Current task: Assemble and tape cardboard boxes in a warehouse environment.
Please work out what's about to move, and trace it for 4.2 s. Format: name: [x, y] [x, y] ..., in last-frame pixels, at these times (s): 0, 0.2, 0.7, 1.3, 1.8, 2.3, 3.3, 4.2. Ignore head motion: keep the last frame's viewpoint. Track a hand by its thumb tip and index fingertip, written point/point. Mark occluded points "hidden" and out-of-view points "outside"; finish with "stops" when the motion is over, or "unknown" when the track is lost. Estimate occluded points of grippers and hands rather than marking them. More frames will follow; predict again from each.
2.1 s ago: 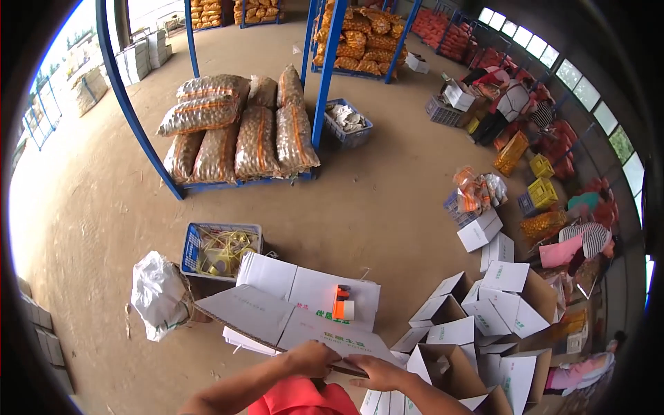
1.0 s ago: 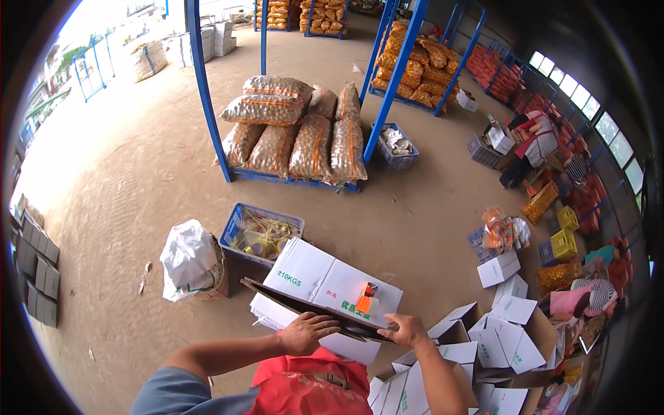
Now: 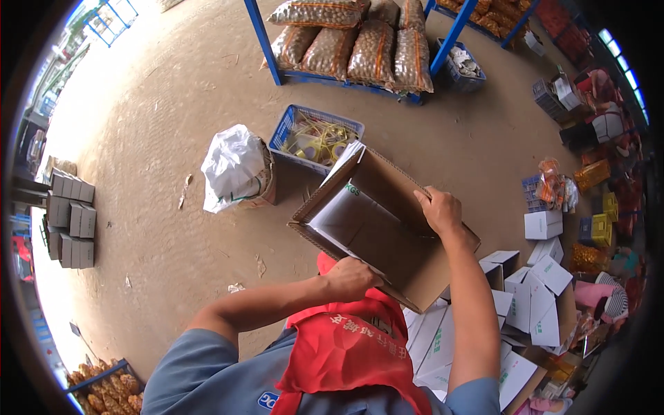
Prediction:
left hand: [365, 289]/[373, 287] [382, 301]/[387, 297] [379, 223]/[378, 210] [353, 230]/[353, 194] [346, 237]/[360, 215] [349, 236]/[363, 217] [379, 258]/[403, 258] [333, 276]/[349, 269]
right hand: [419, 192]/[427, 196] [409, 189]/[417, 188] [408, 187]/[417, 187] [400, 189]/[411, 191] [407, 195]/[419, 183] [404, 270]/[431, 261] [405, 259]/[409, 250] [403, 258]/[412, 253]

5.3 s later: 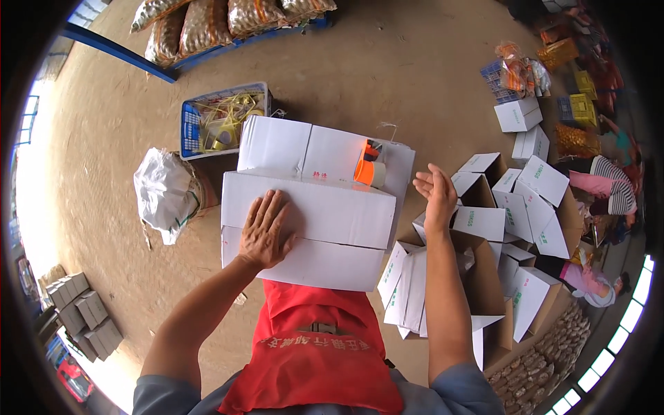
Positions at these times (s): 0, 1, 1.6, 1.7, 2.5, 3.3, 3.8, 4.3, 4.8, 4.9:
white cardboard potato box: [308, 230] [315, 222] [309, 230] [305, 231] [295, 224] stops
orange and blue tape dispenser: [369, 166] [374, 164] [397, 184] [373, 199] [322, 220] [342, 208] [350, 228] [334, 236] [292, 225] [288, 217]
left hand: [291, 235]/[286, 203] [291, 237]/[285, 206] [287, 229]/[286, 201] [288, 226]/[290, 200] [319, 258]/[300, 204] [349, 251]/[321, 204] [330, 234]/[333, 216] [322, 268]/[331, 235] [300, 263]/[297, 232] [297, 256]/[290, 226]
right hand: [434, 174]/[424, 169] [380, 163]/[371, 172] [418, 202]/[401, 202] [396, 216]/[380, 213] [345, 230]/[336, 221] [370, 222]/[342, 204] [391, 218]/[364, 239] [354, 221]/[335, 223] [341, 227]/[328, 230] [343, 223]/[331, 228]

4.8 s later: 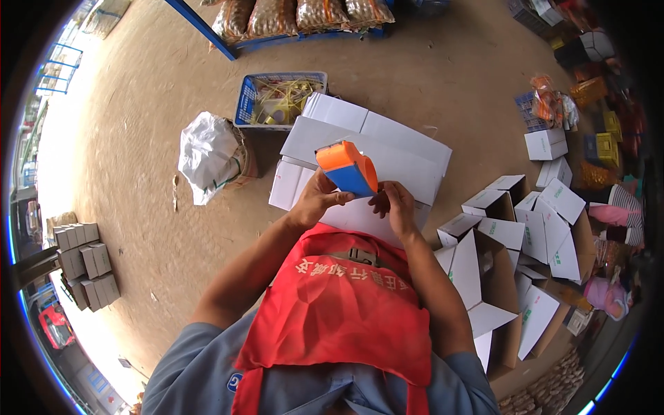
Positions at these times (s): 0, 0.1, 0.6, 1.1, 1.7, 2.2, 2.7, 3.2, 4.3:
white cardboard potato box: [358, 182] [358, 182] [358, 182] [358, 182] [343, 185] [345, 185] [345, 185] [344, 186] [339, 185]
orange and blue tape dispenser: [348, 169] [342, 166] [347, 173] [362, 162] [363, 169] [366, 166] [358, 162] [355, 169] [353, 169]
left hand: [353, 195]/[352, 173] [350, 191]/[346, 169] [359, 194]/[339, 167] [367, 195]/[345, 166] [329, 186]/[328, 158] [331, 190]/[328, 159] [332, 193]/[329, 160] [333, 191]/[329, 161] [331, 189]/[332, 175]
right hand: [387, 180]/[374, 186] [390, 178]/[376, 185] [387, 173]/[376, 182] [366, 174]/[366, 175] [368, 186]/[364, 185] [374, 185]/[360, 175] [375, 177]/[356, 180] [357, 183]/[358, 190] [358, 173]/[358, 189]

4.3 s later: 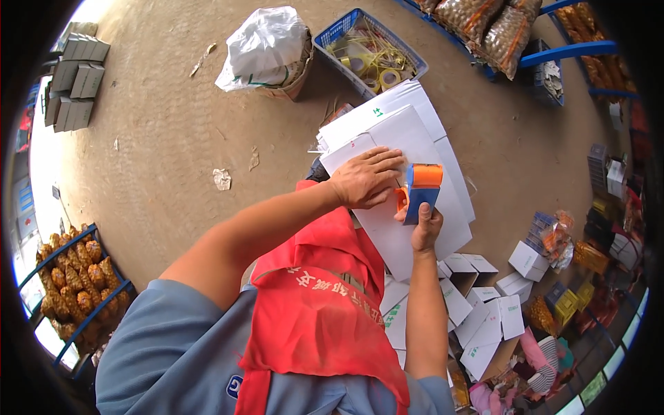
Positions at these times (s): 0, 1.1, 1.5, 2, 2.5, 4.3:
orange and blue tape dispenser: [420, 192] [424, 200] [423, 200] [422, 200] [414, 206] [400, 219]
left hand: [386, 190]/[397, 178] [400, 195]/[405, 184] [403, 205]/[402, 187] [397, 194]/[394, 187] [347, 146]/[347, 140] [397, 179]/[395, 187]
right hand: [426, 202]/[407, 208] [429, 214]/[411, 210] [426, 213]/[409, 210] [424, 213]/[407, 213] [416, 223]/[405, 215] [401, 235]/[401, 215]

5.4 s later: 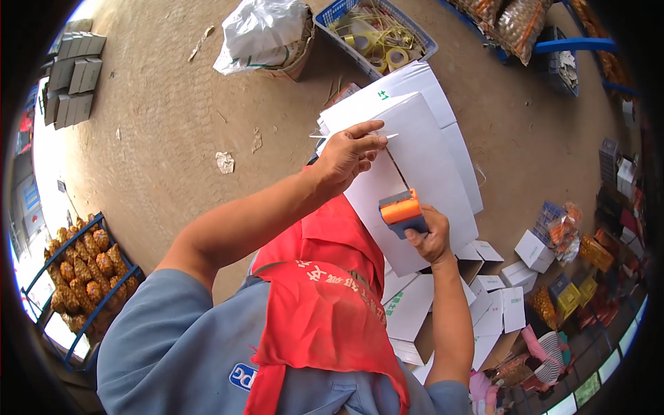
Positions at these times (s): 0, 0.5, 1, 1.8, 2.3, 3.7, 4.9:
orange and blue tape dispenser: [403, 214] [404, 209] [417, 193] [410, 183] [408, 185] [403, 186] [437, 253]
left hand: [388, 141]/[383, 127] [378, 135]/[370, 120] [373, 112]/[356, 95] [362, 110]/[345, 94] [362, 120]/[345, 91] [366, 166]/[390, 141] [363, 153]/[379, 129]
right hand: [402, 233]/[405, 213] [405, 228]/[409, 219] [422, 210]/[413, 214] [415, 198]/[418, 210] [410, 199]/[419, 211] [411, 198]/[411, 213] [440, 261]/[440, 271]

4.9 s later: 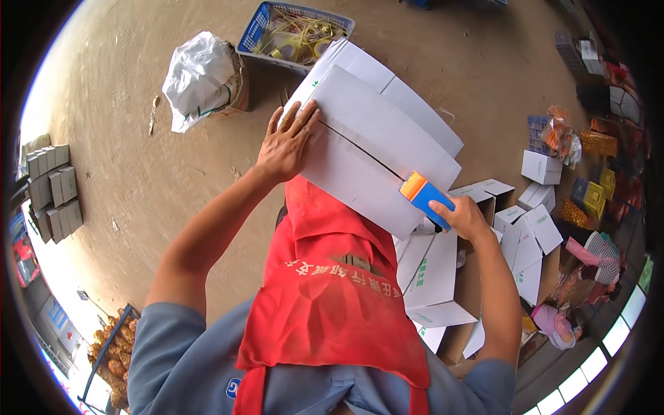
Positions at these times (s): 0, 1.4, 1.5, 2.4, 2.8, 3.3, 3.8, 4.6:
white cardboard potato box: [368, 154] [379, 167] [381, 167] [377, 169] [380, 155] [351, 144] [386, 90] [415, 212]
orange and blue tape dispenser: [426, 198] [449, 228] [447, 227] [420, 203] [402, 202] [421, 169] [505, 194] [471, 263]
left hand: [311, 139]/[314, 111] [362, 183]/[376, 152] [359, 183]/[376, 151] [351, 181]/[371, 153] [359, 172]/[376, 145] [298, 92]/[290, 85] [214, 71]/[252, 63] [260, 87]/[293, 93]
right hand: [431, 203]/[440, 215] [456, 234]/[456, 241] [455, 232]/[454, 237] [419, 208]/[429, 214] [399, 202]/[395, 214] [418, 179]/[411, 183] [480, 197]/[464, 192] [458, 269]/[439, 264]

